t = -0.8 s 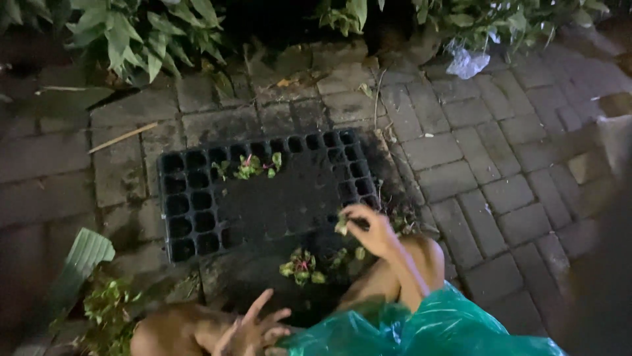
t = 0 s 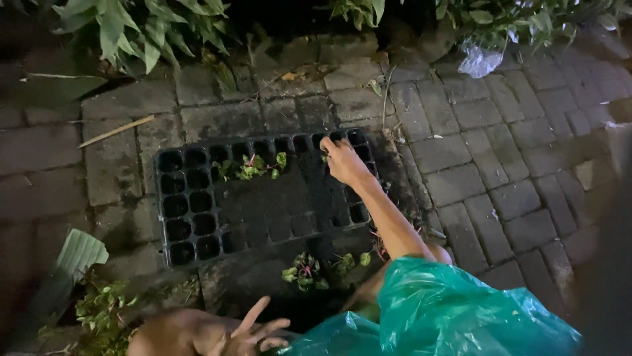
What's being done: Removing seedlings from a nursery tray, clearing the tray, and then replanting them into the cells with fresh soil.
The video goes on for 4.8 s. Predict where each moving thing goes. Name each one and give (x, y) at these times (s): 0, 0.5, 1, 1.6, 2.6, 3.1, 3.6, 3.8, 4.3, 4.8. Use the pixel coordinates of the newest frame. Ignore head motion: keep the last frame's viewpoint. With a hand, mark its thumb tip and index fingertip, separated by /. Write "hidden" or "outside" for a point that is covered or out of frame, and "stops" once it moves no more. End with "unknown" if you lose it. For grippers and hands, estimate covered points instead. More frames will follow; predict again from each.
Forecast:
left hand: (229, 328)/(267, 300) (225, 323)/(264, 292) (241, 327)/(273, 294) (259, 322)/(270, 288) (240, 332)/(277, 304) (240, 329)/(277, 304) (252, 332)/(282, 307) (247, 325)/(284, 306) (242, 328)/(281, 304) (248, 329)/(281, 302)
right hand: (331, 157)/(323, 148) (331, 169)/(324, 154) (341, 264)/(338, 253) (348, 244)/(351, 240) (316, 148)/(315, 146) (322, 159)/(317, 161) (320, 153)/(320, 147) (316, 161)/(317, 156) (333, 221)/(331, 215) (354, 267)/(347, 262)

